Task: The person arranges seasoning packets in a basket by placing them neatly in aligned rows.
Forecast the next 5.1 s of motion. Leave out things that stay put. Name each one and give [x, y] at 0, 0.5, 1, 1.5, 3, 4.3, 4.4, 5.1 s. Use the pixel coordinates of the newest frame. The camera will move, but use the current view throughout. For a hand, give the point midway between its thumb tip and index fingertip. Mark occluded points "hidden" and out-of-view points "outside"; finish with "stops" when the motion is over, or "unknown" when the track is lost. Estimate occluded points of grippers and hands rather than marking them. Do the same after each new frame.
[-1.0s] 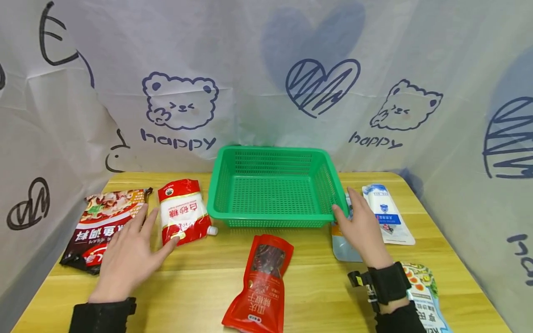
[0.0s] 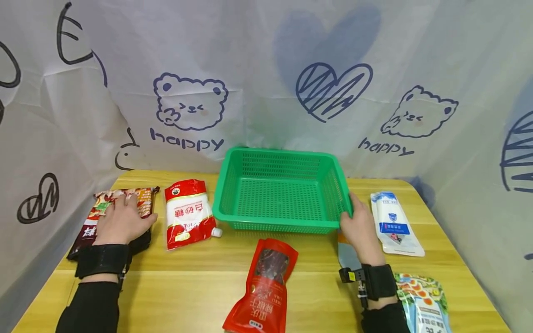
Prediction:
dark red fish seasoning packet: [112, 223] [113, 223] [113, 223] [112, 223] [123, 196] [216, 196] [223, 196] [247, 203]
left hand: [151, 204] [153, 201] [152, 201] [148, 200] [141, 176] [230, 185] [238, 187] [264, 202]
right hand: [343, 198] [343, 199] [343, 199] [343, 199] [344, 199] [343, 199] [343, 198] [319, 190]

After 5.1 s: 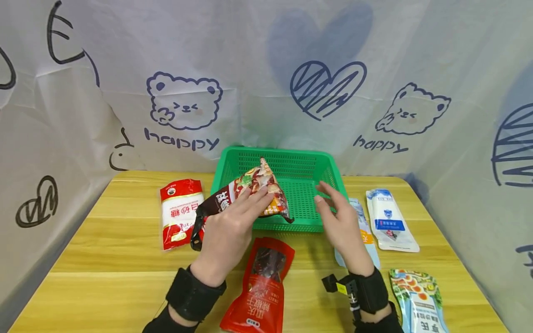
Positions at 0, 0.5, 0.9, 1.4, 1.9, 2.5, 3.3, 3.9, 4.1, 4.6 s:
dark red fish seasoning packet: [242, 202] [248, 205] [252, 206] [257, 201] [269, 188] [284, 176] [263, 173] [256, 174] [257, 174] [268, 178]
left hand: [259, 200] [272, 208] [279, 213] [278, 211] [271, 203] [270, 207] [256, 191] [248, 190] [246, 189] [254, 194]
right hand: [314, 188] [290, 196] [290, 198] [293, 197] [306, 191] [322, 185] [293, 196] [283, 200] [294, 194] [319, 184]

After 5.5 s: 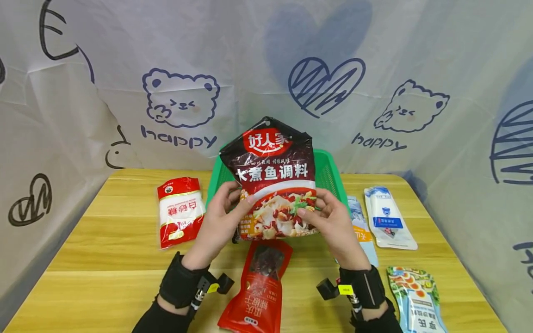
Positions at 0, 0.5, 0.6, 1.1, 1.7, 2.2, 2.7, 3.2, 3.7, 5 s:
dark red fish seasoning packet: [272, 182] [272, 192] [273, 196] [282, 217] [287, 213] [300, 188] [322, 158] [331, 164] [327, 172] [332, 178]
left hand: [250, 191] [244, 191] [246, 192] [257, 205] [257, 200] [243, 189] [246, 205] [248, 215] stops
right hand: [299, 199] [292, 199] [296, 197] [307, 199] [309, 205] [325, 177] [342, 153] [342, 159] [337, 164] [351, 166]

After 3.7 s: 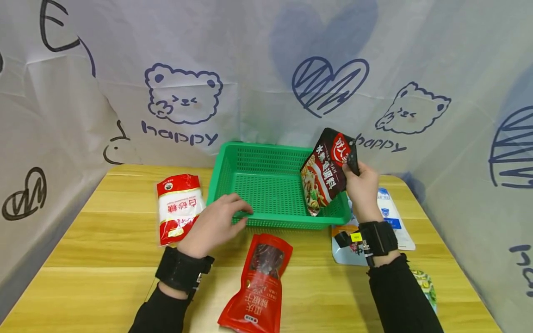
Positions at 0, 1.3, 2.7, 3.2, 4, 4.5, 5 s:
left hand: [249, 215] [249, 215] [248, 214] [215, 183] [169, 198] [173, 199] [170, 196]
right hand: [339, 164] [353, 166] [275, 216] stops

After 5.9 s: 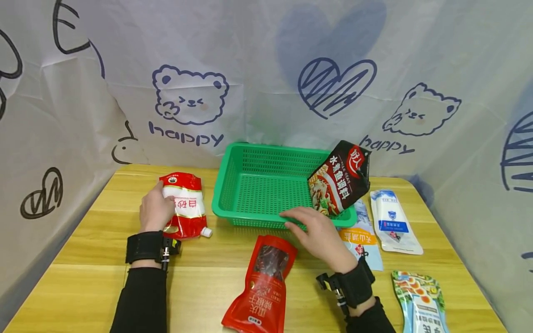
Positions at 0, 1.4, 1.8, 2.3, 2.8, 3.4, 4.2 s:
red and white sugar pouch with spout: [183, 205] [170, 184] [171, 179] [192, 179] [216, 182] [250, 193] [274, 204]
left hand: [170, 187] [151, 163] [153, 157] [175, 156] [198, 158] [233, 167] [257, 177]
right hand: [280, 218] [280, 217] [280, 218] [280, 218] [279, 217] [282, 203] [281, 200]

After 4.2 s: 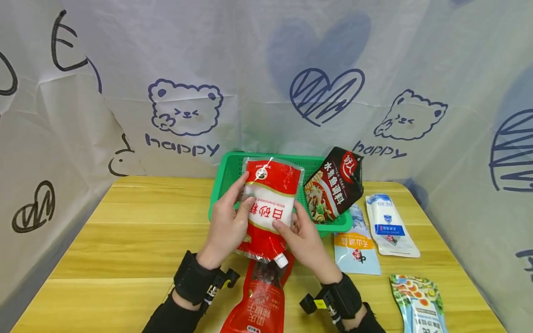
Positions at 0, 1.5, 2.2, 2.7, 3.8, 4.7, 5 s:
red and white sugar pouch with spout: [268, 209] [262, 240] [258, 234] [252, 214] [256, 210] [256, 231] [256, 224]
left hand: [252, 184] [250, 198] [242, 191] [225, 179] [223, 179] [238, 197] [234, 192]
right hand: [277, 206] [272, 225] [273, 221] [279, 213] [286, 213] [287, 217] [290, 210]

